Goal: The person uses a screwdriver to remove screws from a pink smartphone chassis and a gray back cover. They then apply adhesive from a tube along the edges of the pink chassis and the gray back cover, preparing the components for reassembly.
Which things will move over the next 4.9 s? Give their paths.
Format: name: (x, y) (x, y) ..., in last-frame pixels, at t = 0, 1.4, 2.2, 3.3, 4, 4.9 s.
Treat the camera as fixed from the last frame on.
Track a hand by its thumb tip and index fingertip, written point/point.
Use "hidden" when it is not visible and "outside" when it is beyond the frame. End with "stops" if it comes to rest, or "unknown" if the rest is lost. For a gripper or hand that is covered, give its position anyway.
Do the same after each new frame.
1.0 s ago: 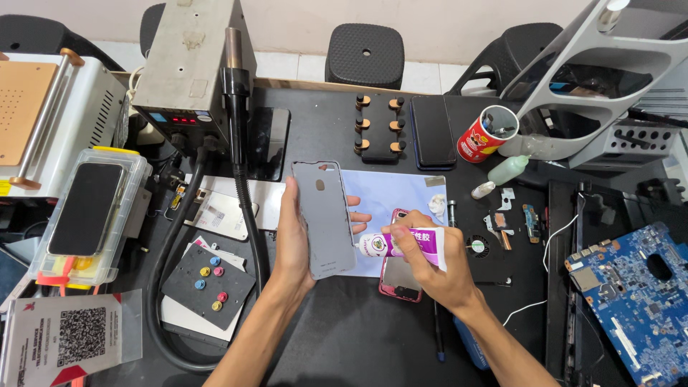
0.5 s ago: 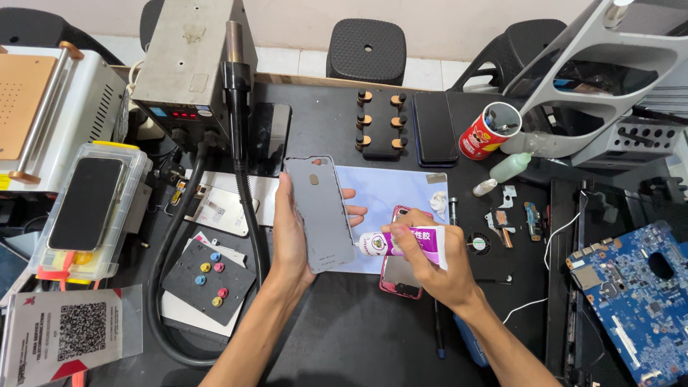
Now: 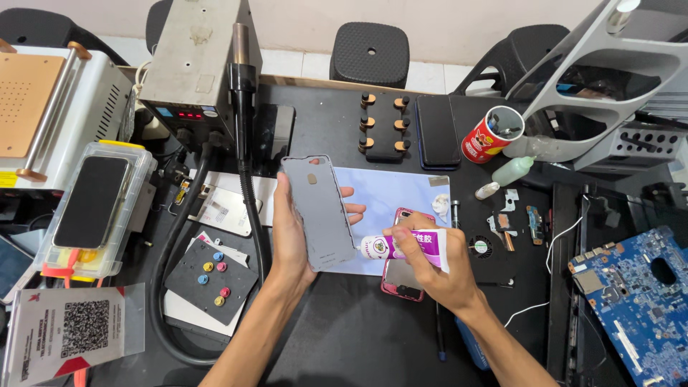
gray phone back cover: (319, 212) (327, 214) (335, 216) (360, 228) (366, 232) (367, 232)
purple and white adhesive tube: (409, 246) (398, 257) (390, 265) (404, 258) (409, 254) (412, 251)
left hand: (277, 173)/(324, 161) (287, 179)/(331, 165) (296, 181)/(338, 167) (327, 194)/(369, 183) (335, 196)/(380, 193) (336, 197)/(378, 186)
right hand: (400, 231)/(391, 237) (388, 243)/(377, 248) (382, 250)/(371, 254) (397, 241)/(384, 242) (401, 237)/(387, 240) (405, 234)/(391, 240)

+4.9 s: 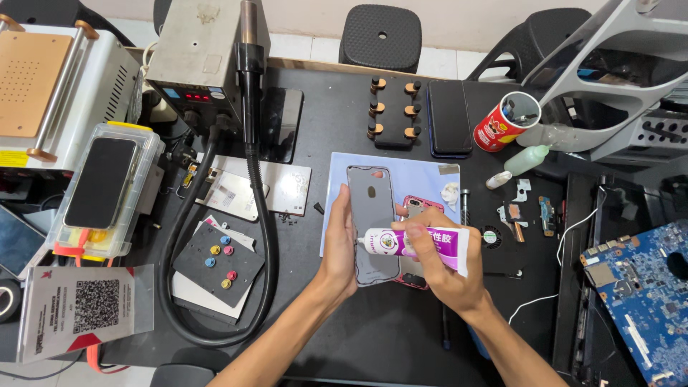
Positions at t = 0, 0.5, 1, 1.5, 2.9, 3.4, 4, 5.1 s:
gray phone back cover: (373, 224) (379, 227) (385, 239) (392, 244) (405, 257) (403, 254) (390, 232) (360, 242)
purple and white adhesive tube: (419, 244) (424, 239) (431, 236) (440, 231) (459, 218) (473, 209) (593, 148) (438, 242)
left hand: (342, 187)/(385, 177) (348, 191)/(387, 180) (356, 197)/(396, 186) (363, 201)/(417, 207) (377, 214)/(432, 241) (377, 210)/(435, 238) (386, 202)/(399, 196) (372, 217)/(362, 193)
right hand: (412, 226)/(398, 232) (418, 222)/(407, 230) (427, 220)/(414, 228) (435, 214)/(420, 221) (457, 201)/(440, 204) (476, 189)/(458, 191) (655, 170)/(600, 126) (457, 239)/(425, 223)

